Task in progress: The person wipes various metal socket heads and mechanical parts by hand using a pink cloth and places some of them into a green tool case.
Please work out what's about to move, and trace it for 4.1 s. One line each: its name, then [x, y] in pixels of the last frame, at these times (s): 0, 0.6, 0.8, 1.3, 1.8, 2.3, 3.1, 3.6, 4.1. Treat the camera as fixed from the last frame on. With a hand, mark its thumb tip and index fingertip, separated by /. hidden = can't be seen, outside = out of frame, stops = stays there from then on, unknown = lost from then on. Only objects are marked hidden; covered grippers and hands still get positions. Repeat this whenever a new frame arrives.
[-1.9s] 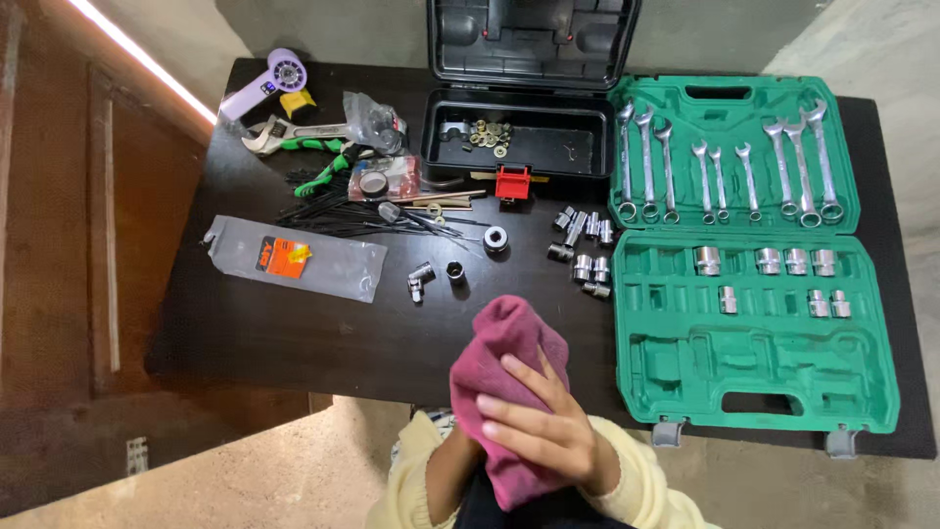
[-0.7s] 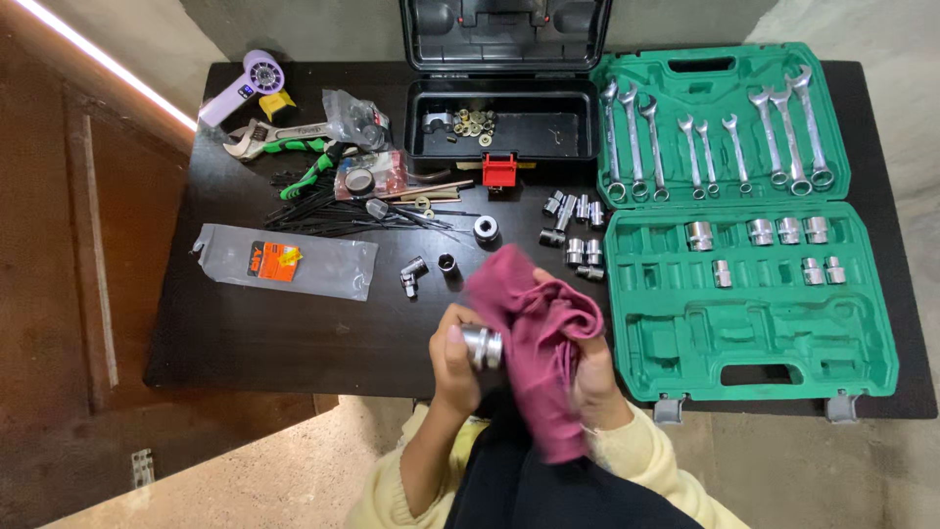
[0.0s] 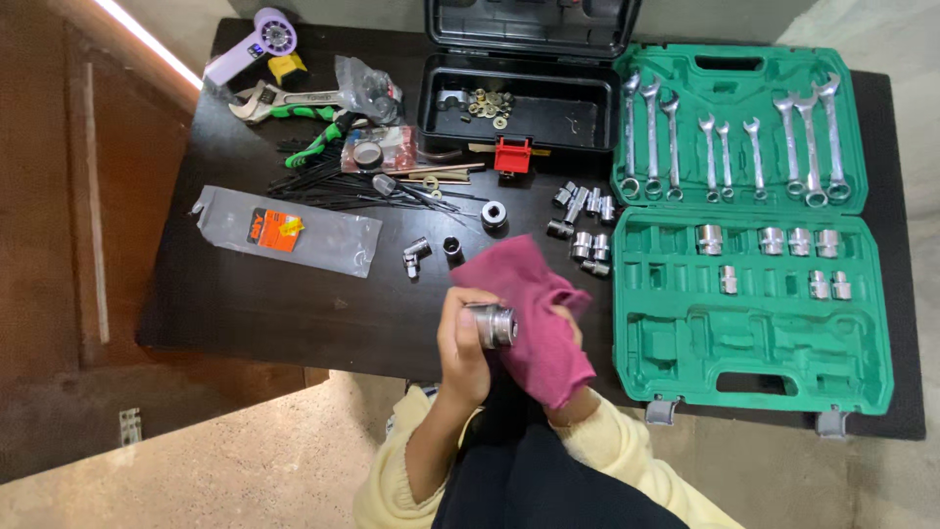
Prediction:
pink cloth: [532, 312] [560, 319] [543, 359] [560, 343] [559, 381] [569, 354] [542, 372] [539, 370] [562, 356]
large chrome socket: [493, 326] [526, 333] [526, 333] [519, 332] [557, 341] [498, 318] [509, 331] [505, 329] [527, 308]
left hand: [465, 311]/[490, 302] [548, 347]/[531, 306] [553, 357]/[547, 312] [546, 351]/[518, 296] [555, 364]/[546, 302] [502, 324]/[502, 280] [522, 321]/[507, 296] [491, 300]/[502, 305] [528, 328]/[518, 288]
right hand: [536, 312]/[528, 290] [553, 312]/[542, 306] [555, 306]/[538, 306] [554, 334]/[552, 311] [560, 311]/[533, 304] [565, 362]/[564, 330] [522, 367]/[525, 332] [520, 366]/[525, 336] [545, 340]/[553, 313]

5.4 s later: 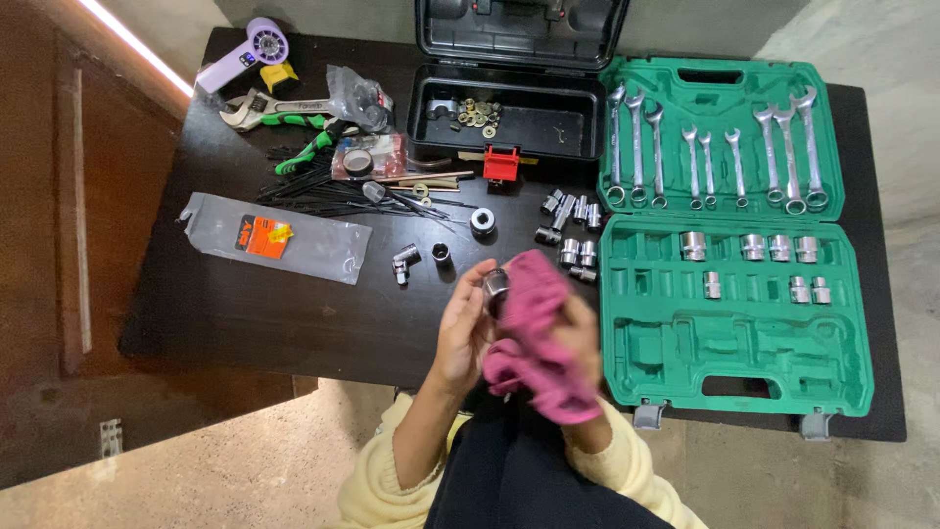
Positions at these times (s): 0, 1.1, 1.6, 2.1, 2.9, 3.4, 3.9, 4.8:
pink cloth: [538, 338] [525, 339] [510, 333] [498, 351] [521, 376] [501, 383] [474, 374] [563, 362]
large chrome socket: [496, 288] [487, 315] [489, 292] hidden hidden hidden [501, 299] [521, 340]
left hand: [476, 289]/[493, 264] [477, 300]/[504, 260] [476, 290]/[504, 251] [473, 294]/[505, 257] [476, 310]/[514, 276] [477, 307]/[506, 280] [461, 309]/[490, 291] [532, 364]/[522, 321]
right hand: [528, 347]/[550, 311] [504, 376]/[517, 339] [498, 376]/[500, 342] [501, 402]/[495, 379] [527, 417]/[517, 395] [521, 424]/[507, 406] [476, 423]/[463, 392] [539, 382]/[568, 347]

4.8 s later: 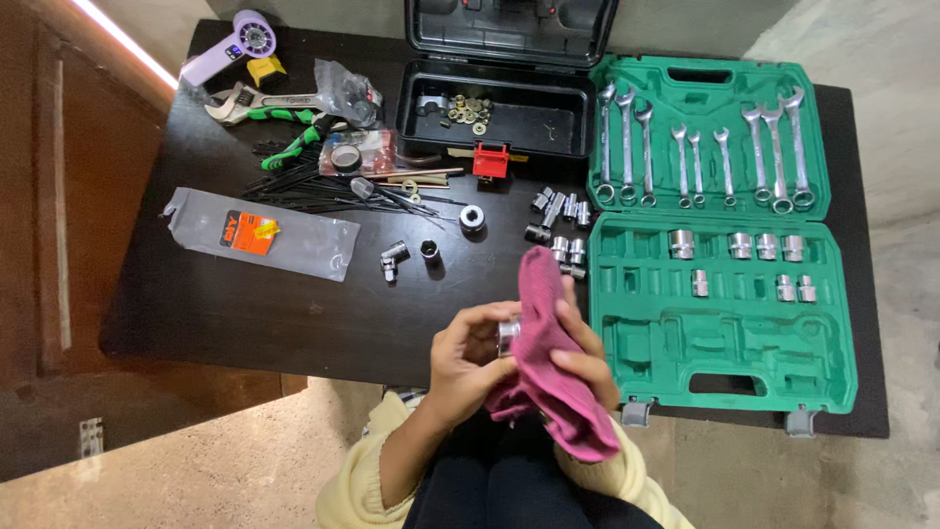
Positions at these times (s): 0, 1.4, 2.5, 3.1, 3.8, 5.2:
pink cloth: [551, 360] [557, 344] [583, 360] [550, 345] [587, 340] [608, 352]
large chrome socket: [510, 338] [518, 341] [580, 344] [535, 319] [495, 291] [517, 313]
left hand: [520, 362]/[511, 319] [525, 365]/[521, 321] [564, 361]/[568, 336] [536, 348]/[518, 321] [483, 295]/[503, 272] [519, 332]/[508, 294]
right hand: [527, 380]/[555, 344] [544, 331]/[556, 306] [581, 307]/[583, 296] [559, 295]/[560, 288] [565, 349]/[602, 324] [589, 347]/[599, 317]

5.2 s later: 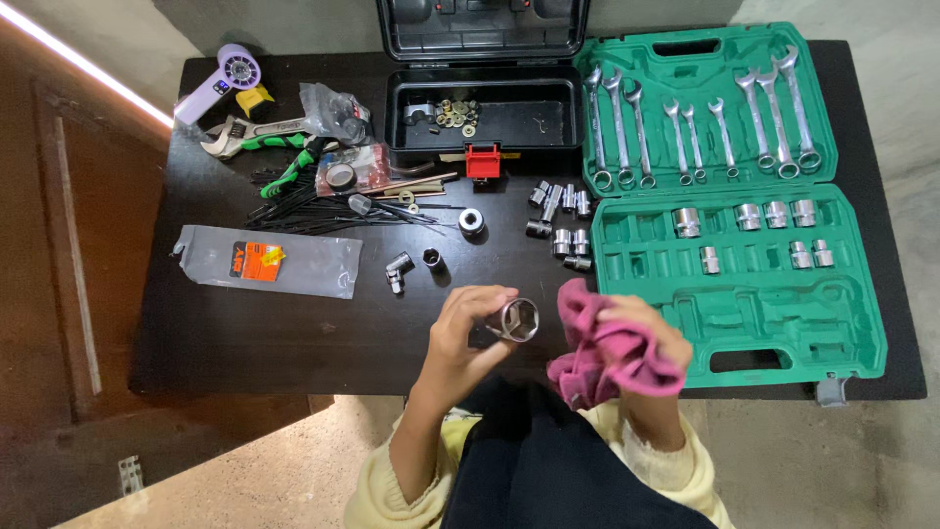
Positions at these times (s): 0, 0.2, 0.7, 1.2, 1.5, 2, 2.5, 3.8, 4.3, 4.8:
pink cloth: [609, 350] [567, 358] [522, 371] [572, 372] [563, 364] [569, 353] [586, 297] [565, 373] [551, 341] [560, 332]
large chrome socket: [514, 319] [508, 322] [503, 324] [517, 349] [514, 318] [517, 314] [488, 290] [513, 338] [512, 305] [519, 297]
left hand: [519, 338]/[501, 301] [526, 350]/[516, 294] [491, 297]/[501, 306] [528, 369]/[533, 332] [526, 336]/[523, 293] [529, 338]/[522, 298] [503, 303]/[488, 272] [535, 369]/[533, 320] [524, 311]/[513, 288] [537, 317]/[503, 274]
right hand: [590, 347]/[597, 316] [545, 368]/[559, 327] [513, 383]/[527, 353] [561, 338]/[566, 338] [544, 364]/[555, 336] [569, 338]/[571, 308] [591, 311]/[602, 277] [542, 360]/[528, 335] [543, 340]/[544, 305] [542, 335]/[554, 305]

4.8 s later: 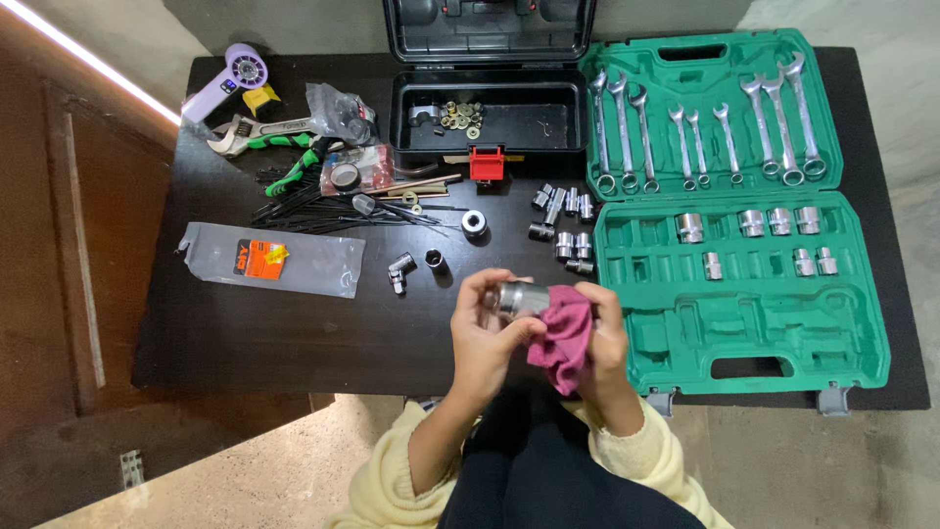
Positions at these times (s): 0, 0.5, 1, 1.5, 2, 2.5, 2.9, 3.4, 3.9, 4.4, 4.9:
pink cloth: [562, 335] [569, 364] [550, 350] [543, 370] [532, 371] [545, 353] [514, 362] [548, 388] [568, 379] [552, 389] [551, 387]
large chrome socket: [521, 300] [502, 301] [491, 333] [490, 332] [479, 321] [489, 335] [464, 305] [506, 328] [534, 329] [514, 341] [517, 342]
left hand: [540, 320]/[507, 276] [516, 315]/[500, 273] [492, 330]/[521, 274] [483, 321]/[520, 269] [473, 312]/[505, 262] [483, 323]/[513, 273] [440, 290]/[469, 266] [509, 337]/[516, 303] [522, 361]/[531, 320] [510, 343]/[521, 311] [527, 372]/[539, 320]
right hand: [544, 338]/[557, 308] [561, 350]/[551, 308] [546, 361]/[547, 316] [536, 366]/[541, 321] [519, 371]/[523, 339] [520, 369]/[526, 332] [502, 381]/[505, 347] [520, 386]/[514, 354] [558, 358]/[532, 330] [521, 386]/[513, 348] [524, 397]/[528, 310]

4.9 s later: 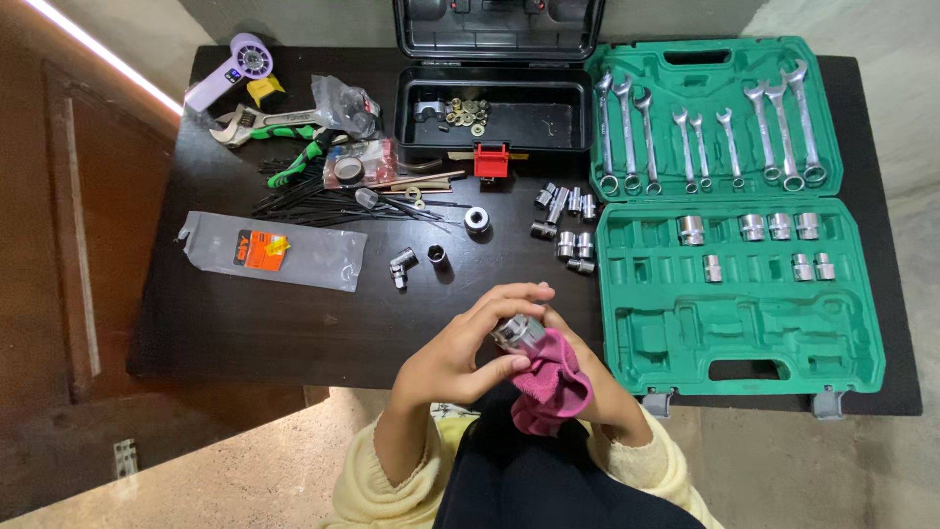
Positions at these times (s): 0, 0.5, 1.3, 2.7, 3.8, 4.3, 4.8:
pink cloth: [549, 382] [576, 355] [525, 363] [556, 345] [561, 341] [548, 336] [556, 356]
large chrome socket: [519, 335] [497, 319] [496, 308] [513, 320] [512, 325] [510, 324] [503, 292]
left hand: [527, 365]/[541, 313] [503, 344]/[483, 305] [464, 291]/[486, 283] [535, 332]/[505, 280] [522, 328]/[507, 283] [512, 333]/[479, 249] [496, 312]/[501, 280]
right hand: [523, 391]/[529, 305] [551, 360]/[554, 322] [511, 367]/[519, 341] [533, 361]/[543, 310] [527, 358]/[540, 302] [526, 362]/[549, 305] [526, 381]/[534, 324]

